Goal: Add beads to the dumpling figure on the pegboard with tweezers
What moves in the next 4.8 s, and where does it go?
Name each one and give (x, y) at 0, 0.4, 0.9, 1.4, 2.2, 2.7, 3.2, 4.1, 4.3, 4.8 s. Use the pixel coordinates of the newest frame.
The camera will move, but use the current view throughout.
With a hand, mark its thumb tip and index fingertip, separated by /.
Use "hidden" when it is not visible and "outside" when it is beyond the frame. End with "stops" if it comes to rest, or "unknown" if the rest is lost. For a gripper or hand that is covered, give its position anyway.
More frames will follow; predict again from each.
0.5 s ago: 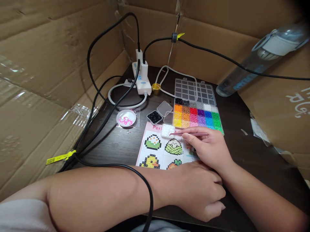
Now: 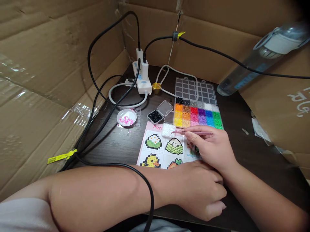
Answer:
pink tweezers: (192, 133) (236, 136) (231, 145) (228, 145) (261, 140) (268, 143) (275, 146) (267, 142) (264, 140) (234, 125)
right hand: (185, 132)/(182, 132) (222, 134)/(220, 131) (221, 142)/(218, 140) (218, 143)/(215, 140) (277, 127)/(267, 138) unknown

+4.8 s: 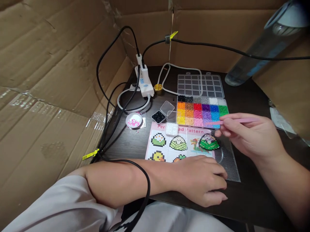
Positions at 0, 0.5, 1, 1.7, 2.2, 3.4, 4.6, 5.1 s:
pink tweezers: (232, 121) (198, 125) (193, 126) (195, 125) (193, 126) (236, 140) (242, 133) (194, 128)
right hand: (222, 121)/(221, 119) (189, 125)/(186, 126) (187, 125)/(187, 126) (189, 125)/(188, 124) (188, 125)/(187, 125) (226, 137)/(222, 138) (231, 132)/(227, 130) (185, 127)/(183, 127)

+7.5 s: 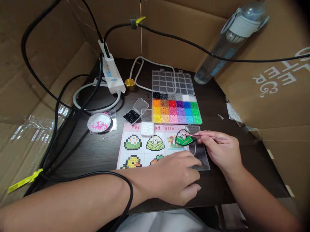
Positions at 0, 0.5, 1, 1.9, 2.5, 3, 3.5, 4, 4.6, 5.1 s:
pink tweezers: (206, 137) (204, 138) (204, 138) (205, 138) (205, 138) (212, 133) (218, 121) (206, 128) (165, 130) (165, 130)
right hand: (199, 135)/(197, 134) (196, 135)/(194, 135) (196, 136)/(194, 135) (197, 136)/(194, 135) (196, 136)/(194, 134) (214, 130)/(211, 129) (222, 116)/(215, 118) (196, 127)/(193, 125) (155, 132)/(153, 130) (156, 131)/(154, 130)

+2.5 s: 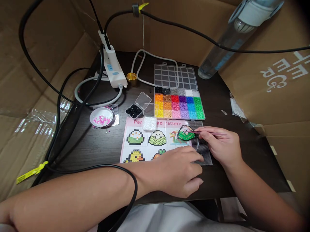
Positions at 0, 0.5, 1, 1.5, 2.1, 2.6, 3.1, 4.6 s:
pink tweezers: (208, 133) (215, 128) (222, 116) (210, 122) (168, 124) (168, 125) (169, 125) (219, 131)
right hand: (199, 131)/(197, 130) (217, 125)/(214, 123) (226, 111)/(219, 114) (200, 121)/(196, 120) (158, 126)/(155, 124) (159, 126)/(157, 124) (159, 126)/(156, 124) (217, 130)/(218, 128)

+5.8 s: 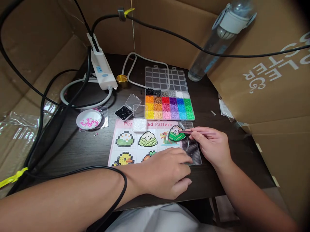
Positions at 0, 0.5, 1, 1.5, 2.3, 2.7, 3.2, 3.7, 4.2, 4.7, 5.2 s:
pink tweezers: (199, 132) (198, 132) (198, 133) (198, 133) (209, 129) (211, 125) (213, 124) (209, 114) (160, 125) (185, 111) (199, 129)
left hand: (192, 183)/(187, 178) (192, 183)/(186, 178) (192, 183)/(186, 178) (191, 182)/(186, 178) (192, 184)/(185, 178) (192, 185)/(186, 179) (192, 184)/(186, 178) (192, 182)/(190, 176) (192, 179)/(186, 182) (192, 177)/(185, 180) (191, 176)/(187, 180)
right hand: (189, 131)/(188, 130) (189, 131)/(187, 130) (190, 131)/(187, 131) (190, 132)/(188, 130) (210, 126)/(208, 123) (214, 123)/(211, 121) (217, 121)/(210, 121) (205, 111)/(201, 109) (152, 127)/(147, 126) (179, 112)/(179, 110) (197, 129)/(196, 126)

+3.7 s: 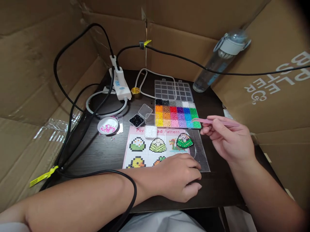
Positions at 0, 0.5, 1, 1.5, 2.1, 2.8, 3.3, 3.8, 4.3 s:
pink tweezers: (216, 122) (172, 131) (194, 119) (206, 136) (207, 126) (169, 134) (168, 134) (183, 127) (213, 137)
left hand: (202, 187)/(199, 181) (202, 184)/(195, 187) (202, 182)/(195, 185) (201, 180)/(197, 184) (202, 183)/(196, 185) (201, 185)/(196, 185) (201, 184)/(195, 185) (201, 185)/(196, 186) (201, 182)/(197, 184)
right hand: (212, 120)/(208, 118) (165, 133)/(161, 132) (189, 120)/(188, 118) (205, 136)/(203, 133) (200, 126)/(200, 122) (163, 134)/(160, 133) (163, 135)/(159, 133) (175, 127)/(174, 126) (209, 135)/(209, 134)

